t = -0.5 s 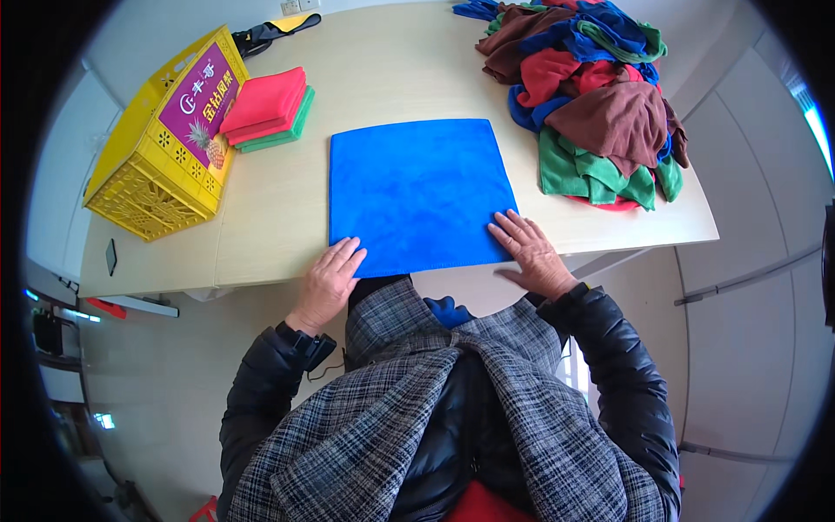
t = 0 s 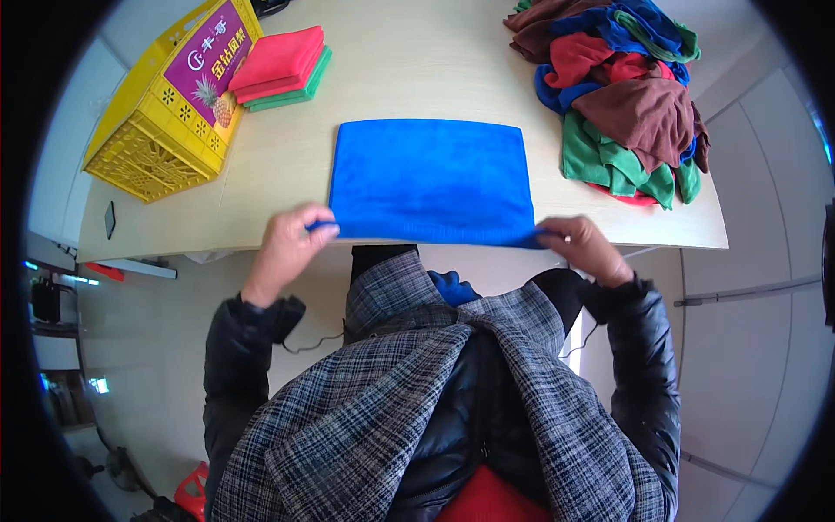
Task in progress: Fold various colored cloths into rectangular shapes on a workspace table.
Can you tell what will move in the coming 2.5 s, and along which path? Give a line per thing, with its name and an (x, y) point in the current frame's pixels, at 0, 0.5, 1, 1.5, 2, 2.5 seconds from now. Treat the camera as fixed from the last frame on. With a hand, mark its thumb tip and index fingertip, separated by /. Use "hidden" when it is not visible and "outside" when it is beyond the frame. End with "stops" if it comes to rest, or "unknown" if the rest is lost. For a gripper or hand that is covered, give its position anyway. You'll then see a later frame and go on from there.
blue cloth: (432, 183) (433, 164) (431, 166) (432, 174) (433, 180) (434, 181)
left hand: (332, 233)/(329, 222) (360, 132)/(351, 129) (347, 175)/(331, 148) (341, 169)/(329, 145) (340, 180)/(328, 154) (333, 190)/(323, 161)
right hand: (542, 242)/(535, 234) (508, 134)/(513, 139) (523, 174)/(537, 158) (524, 183)/(535, 168) (528, 200)/(532, 183) (528, 216)/(525, 195)

